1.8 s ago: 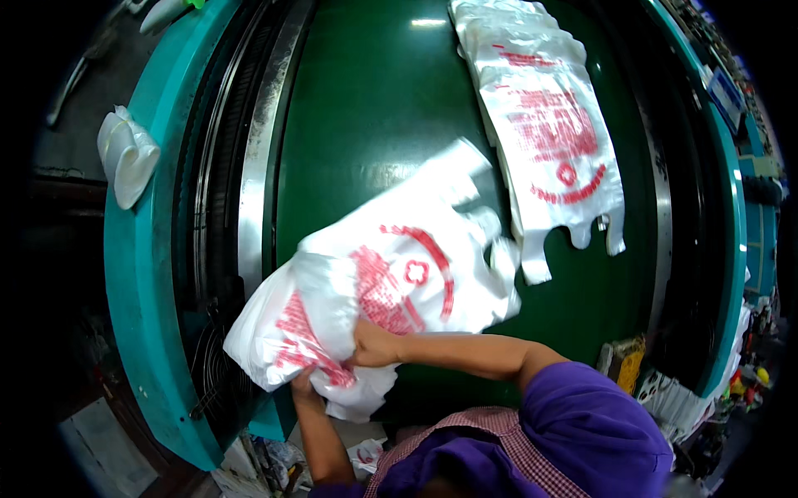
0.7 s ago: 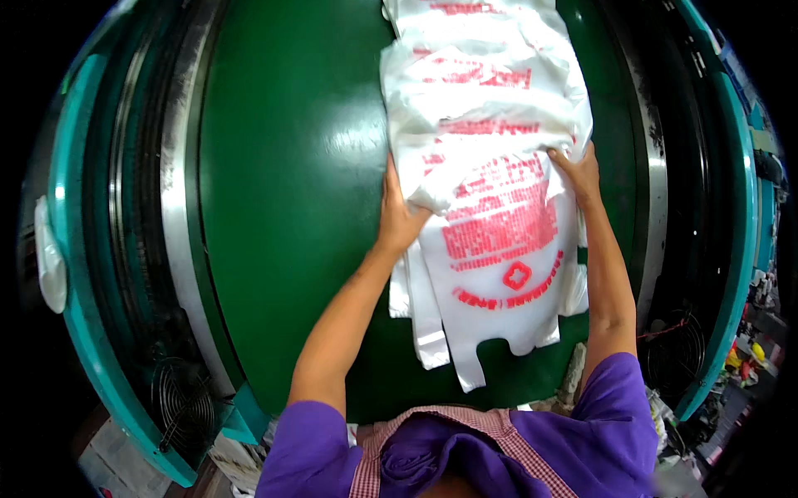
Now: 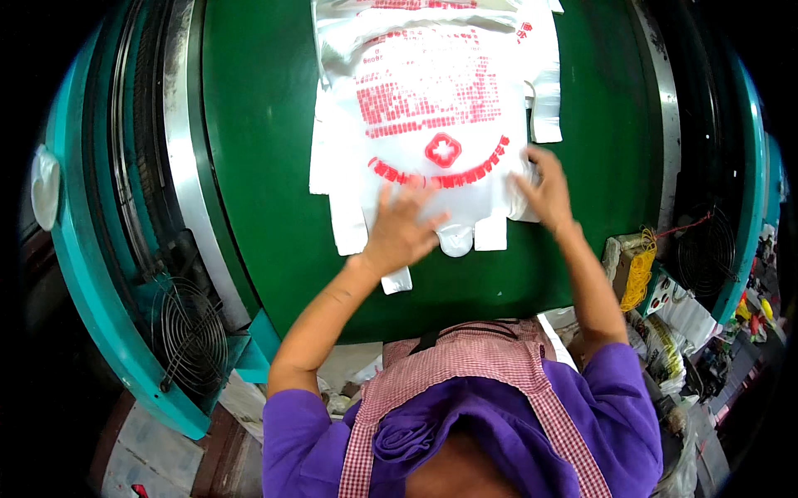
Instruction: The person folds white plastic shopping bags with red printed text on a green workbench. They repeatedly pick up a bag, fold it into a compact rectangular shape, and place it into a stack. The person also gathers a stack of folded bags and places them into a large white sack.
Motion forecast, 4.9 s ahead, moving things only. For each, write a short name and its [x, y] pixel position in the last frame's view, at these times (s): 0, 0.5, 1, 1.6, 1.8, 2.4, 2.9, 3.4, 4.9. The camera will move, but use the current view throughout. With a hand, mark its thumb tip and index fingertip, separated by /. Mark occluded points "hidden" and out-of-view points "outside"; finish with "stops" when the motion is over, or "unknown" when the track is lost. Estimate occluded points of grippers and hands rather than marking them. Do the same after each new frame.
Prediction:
white plastic bag pack with red print: [430, 106] [430, 102] [466, 167] [463, 265] [466, 274] [468, 258] [473, 264] [453, 303] [461, 318]
left hand: [426, 234]/[440, 205] [421, 246]/[436, 222] [433, 257]/[439, 241] [377, 325]/[397, 318] [403, 317]/[408, 310] [445, 308]/[459, 296] [442, 293]/[461, 283] [420, 317]/[426, 306] [450, 316]/[446, 296]
right hand: [513, 177]/[533, 141] [518, 255]/[518, 242] [526, 257]/[532, 249] [516, 308]/[512, 302] [520, 318]/[512, 318] [480, 262]/[489, 239] [474, 309]/[481, 289] [501, 302]/[492, 296] [644, 177]/[642, 166]

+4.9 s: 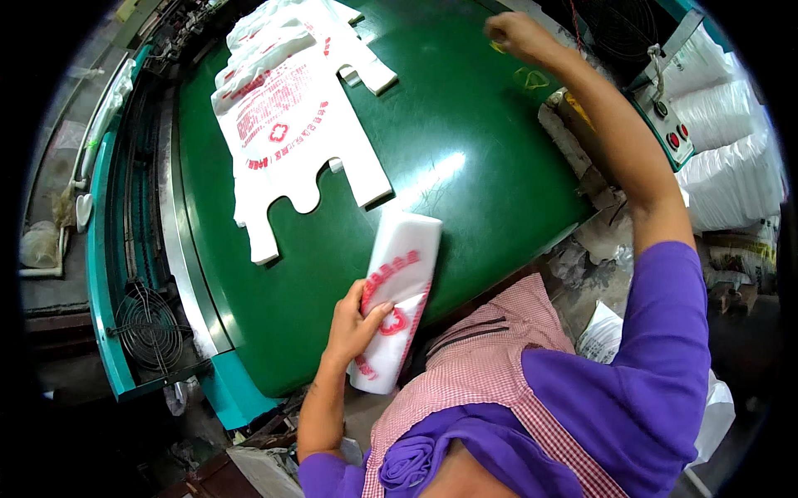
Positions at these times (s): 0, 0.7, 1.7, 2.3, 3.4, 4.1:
white plastic bag pack with red print: [397, 299] [358, 297] [304, 296] [207, 286] stops
white plastic bag pack with red print: [284, 131] [284, 131] [284, 131] [326, 208] [346, 211] [345, 201]
yellow rubber band: [497, 47] [478, 72] [334, 306] hidden hidden hidden
left hand: [388, 304]/[377, 283] [353, 302]/[344, 271] [286, 283]/[264, 255] [360, 357]/[342, 320] [382, 301]/[383, 280] [348, 264]/[352, 242]
right hand: [503, 41]/[493, 38] [481, 70]/[486, 70] [372, 339]/[334, 343] [398, 293]/[380, 270] [398, 249]/[386, 217] [428, 277]/[417, 256]

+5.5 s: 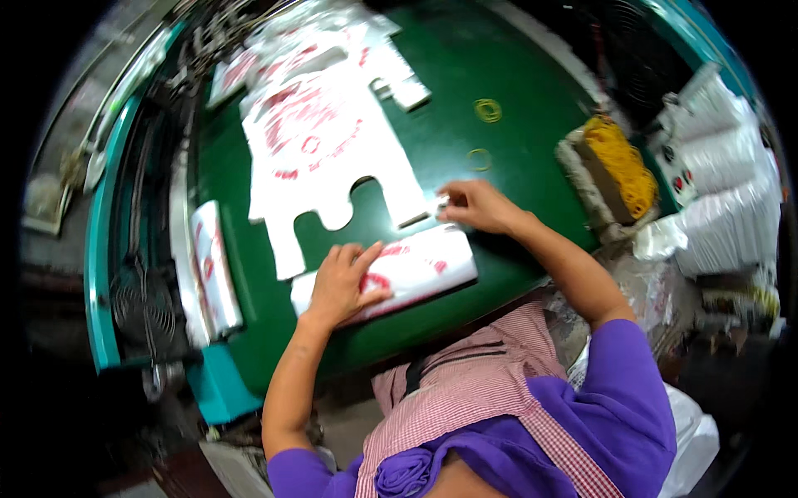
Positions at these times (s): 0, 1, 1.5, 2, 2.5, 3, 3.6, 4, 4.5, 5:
white plastic bag pack with red print: [387, 274] [379, 291] [388, 278] [306, 304] [243, 289] [245, 285] [226, 251] stops
white plastic bag pack with red print: [318, 143] [318, 143] [318, 143] [318, 143] [318, 143] [298, 166] [339, 221] [350, 216] [352, 210] [345, 198]
yellow rubber band: [479, 159] hidden hidden [345, 275] [243, 294] hidden hidden hidden hidden hidden
left hand: [378, 284]/[368, 250] [360, 300]/[366, 264] [360, 306]/[370, 265] [299, 322]/[317, 284] [230, 279]/[228, 260] [270, 318]/[244, 289] [338, 375]/[334, 339] [304, 309]/[305, 293] [343, 337]/[350, 299] [321, 243]/[316, 222]
right hand: [443, 211]/[446, 195] [412, 245]/[401, 230] [401, 260]/[396, 242] [361, 234]/[348, 207] [295, 315]/[278, 254] [335, 233]/[337, 216] [471, 332]/[429, 283] [467, 288]/[454, 273] [365, 292]/[370, 271] [367, 279]/[352, 226]

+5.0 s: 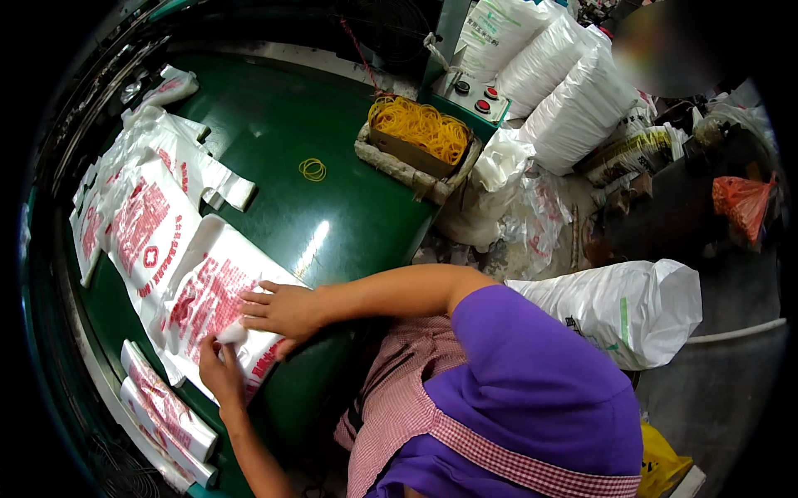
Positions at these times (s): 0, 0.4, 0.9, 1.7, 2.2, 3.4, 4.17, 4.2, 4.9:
white plastic bag pack with red print: [224, 305] [230, 304] [271, 363] [281, 340] [293, 364] [166, 390] [155, 368] stops
white plastic bag pack with red print: [147, 230] [147, 230] [147, 230] [147, 230] [147, 230] [147, 230] [227, 328] [230, 326] [249, 339]
yellow rubber band: [312, 169] [312, 169] [312, 169] [312, 169] [297, 127] hidden hidden hidden hidden
left hand: [231, 350]/[217, 336] [246, 363]/[240, 338] [266, 407]/[266, 390] [244, 374]/[238, 365] [287, 378]/[274, 368] [211, 416]/[190, 402] [320, 440]/[292, 414] [319, 438]/[290, 413] [278, 396]/[270, 394]
right hand: [280, 358]/[244, 323] [300, 358]/[284, 336] [318, 331]/[293, 347] [289, 308]/[292, 295] [289, 147]/[295, 145] [183, 371]/[166, 356] [375, 332]/[315, 318] [387, 319]/[323, 304] [382, 312]/[345, 325]

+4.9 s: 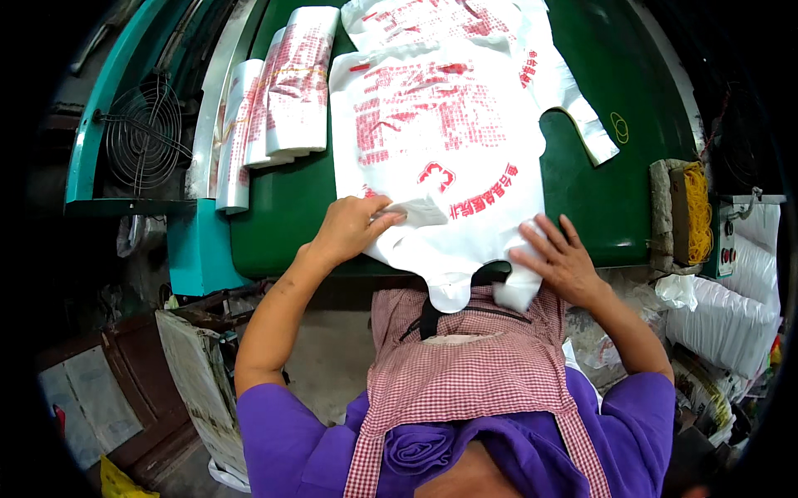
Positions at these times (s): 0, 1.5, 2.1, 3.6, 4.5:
white plastic bag pack with red print: [436, 156] [425, 142] [437, 214] [430, 225] [425, 206]
left hand: [397, 220]/[389, 209] [399, 210]/[411, 178] [376, 252]/[397, 238] [413, 232]/[412, 204] [412, 183]/[404, 157]
right hand: [539, 266]/[517, 242] [459, 217]/[454, 164] [507, 226]/[488, 200] [616, 123]/[620, 122] [516, 278]/[477, 246]

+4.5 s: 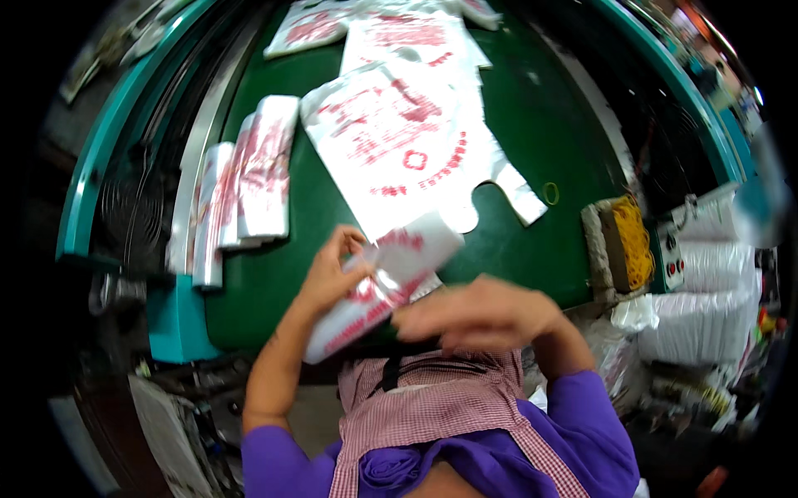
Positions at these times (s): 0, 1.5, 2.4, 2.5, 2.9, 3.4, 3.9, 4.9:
white plastic bag pack with red print: [380, 284] [306, 180] stops
white plastic bag pack with red print: [401, 143] [411, 202] [414, 208] [411, 200] [414, 195] [422, 261] [419, 238] [445, 261]
left hand: [369, 264]/[362, 241] [362, 290]/[365, 278] [409, 284]/[415, 270] [413, 244]/[408, 242] [403, 258]/[415, 235] [384, 302]/[400, 289] [405, 251]/[418, 241] [428, 269]/[428, 240]
right hand: [458, 337]/[420, 315] [515, 288]/[499, 270] [462, 234]/[461, 206] [462, 234]/[460, 205] [441, 274]/[439, 235] [496, 264]/[485, 234] [500, 260]/[471, 254] [526, 216]/[536, 211]

